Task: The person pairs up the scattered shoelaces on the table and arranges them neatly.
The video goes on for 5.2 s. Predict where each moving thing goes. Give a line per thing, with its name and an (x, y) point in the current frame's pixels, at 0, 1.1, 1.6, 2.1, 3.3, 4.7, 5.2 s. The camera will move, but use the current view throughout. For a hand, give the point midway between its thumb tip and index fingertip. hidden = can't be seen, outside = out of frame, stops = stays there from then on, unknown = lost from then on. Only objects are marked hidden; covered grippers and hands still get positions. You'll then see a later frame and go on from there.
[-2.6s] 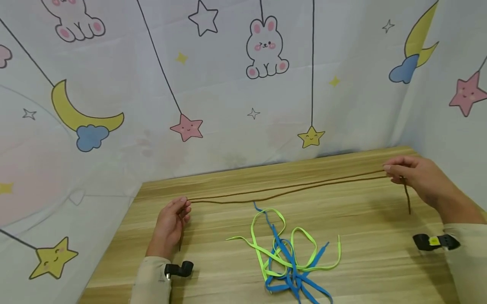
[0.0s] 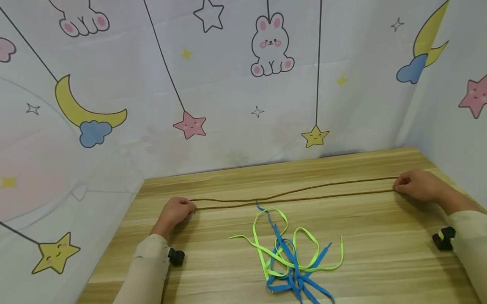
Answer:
left hand: (192, 206) (188, 211) (186, 212) (183, 211) (196, 205) (238, 206) (251, 203)

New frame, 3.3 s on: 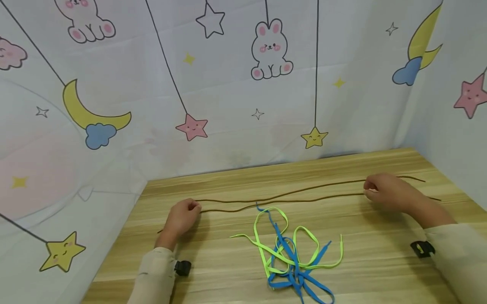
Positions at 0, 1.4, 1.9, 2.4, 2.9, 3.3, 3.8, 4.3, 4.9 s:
neon green shoelace: (283, 214) (283, 214) (283, 214) (283, 214) (285, 213) (291, 214) (293, 215) (296, 216) (301, 216)
neon green shoelace: (314, 257) (314, 257) (314, 257) (314, 257) (308, 266) (313, 267) (315, 268) (316, 268) (320, 269)
tangled blue shoelaces: (296, 269) (296, 269) (296, 269) (296, 271) (299, 273) (303, 272) (303, 272) (304, 272) (307, 271)
left hand: (198, 205) (239, 206) (252, 203) (255, 200) (255, 204) stops
right hand: (357, 190) (297, 222) (280, 232) (271, 240) (284, 241) (293, 241) (293, 241) (298, 243) (304, 242)

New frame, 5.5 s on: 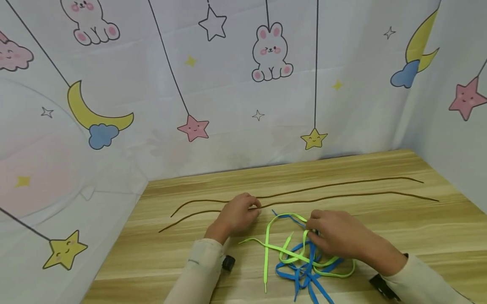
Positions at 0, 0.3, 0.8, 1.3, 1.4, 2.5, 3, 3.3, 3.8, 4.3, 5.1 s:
neon green shoelace: (300, 218) (299, 220) (294, 228) (301, 235) (301, 235) (297, 231) (290, 228) (290, 223) (287, 217) (282, 225) (285, 220)
left hand: (257, 208) (262, 209) (280, 223) (293, 241) (293, 241) (278, 241) (261, 228) (253, 220) (239, 210) (231, 215) (226, 212)
right hand: (302, 232) (305, 230) (302, 234) (300, 238) (300, 238) (306, 232) (311, 241) (314, 236) (318, 229) (319, 236) (327, 227)

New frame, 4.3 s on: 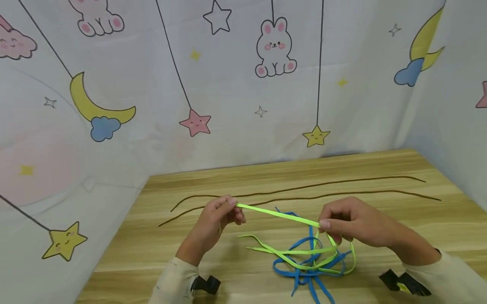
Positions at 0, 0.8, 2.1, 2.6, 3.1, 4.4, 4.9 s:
neon green shoelace: (285, 215) (288, 210) (283, 201) (283, 200) (282, 197) (280, 201) (280, 203)
left hand: (234, 206) (229, 203) (213, 198) (210, 199) (206, 198) (197, 202) (197, 205)
right hand: (320, 226) (329, 217) (337, 201) (343, 196) (348, 191) (350, 191) (352, 193)

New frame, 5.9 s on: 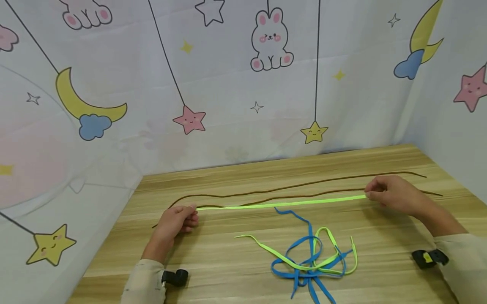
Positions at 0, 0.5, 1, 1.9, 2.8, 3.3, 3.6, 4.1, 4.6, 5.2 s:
neon green shoelace: (323, 264) (323, 264) (323, 264) (323, 264) (323, 264) (323, 264) (323, 265) (325, 272) (326, 282) (328, 294)
tangled blue shoelaces: (308, 270) (308, 270) (308, 270) (308, 270) (308, 270) (309, 271) (309, 270) (308, 273) (308, 279) (310, 284)
left hand: (193, 208) (194, 210) (194, 211) (192, 210) (187, 207) (190, 206) (220, 207) (255, 220) (254, 225) (255, 228)
right hand: (358, 192) (362, 193) (365, 193) (368, 193) (324, 213) (301, 242) (305, 241) (307, 243) (312, 249) (325, 252)

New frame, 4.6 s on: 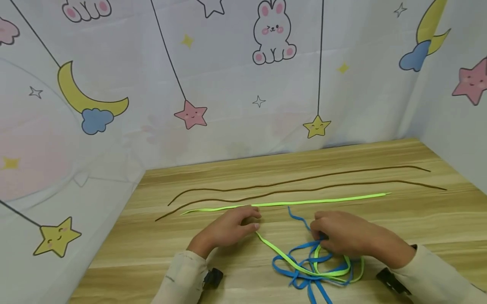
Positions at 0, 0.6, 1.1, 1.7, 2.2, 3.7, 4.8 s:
neon green shoelace: (327, 274) (329, 286) (329, 292) (322, 290) (322, 284) (317, 262) (315, 202)
tangled blue shoelaces: (309, 271) (311, 276) (315, 280) (317, 281) stops
left hand: (256, 219) (257, 221) (260, 240) (266, 243) (265, 226) (254, 207) (241, 199)
right hand: (314, 242) (327, 245) (334, 253) (335, 259) (308, 242) (316, 272) (337, 215)

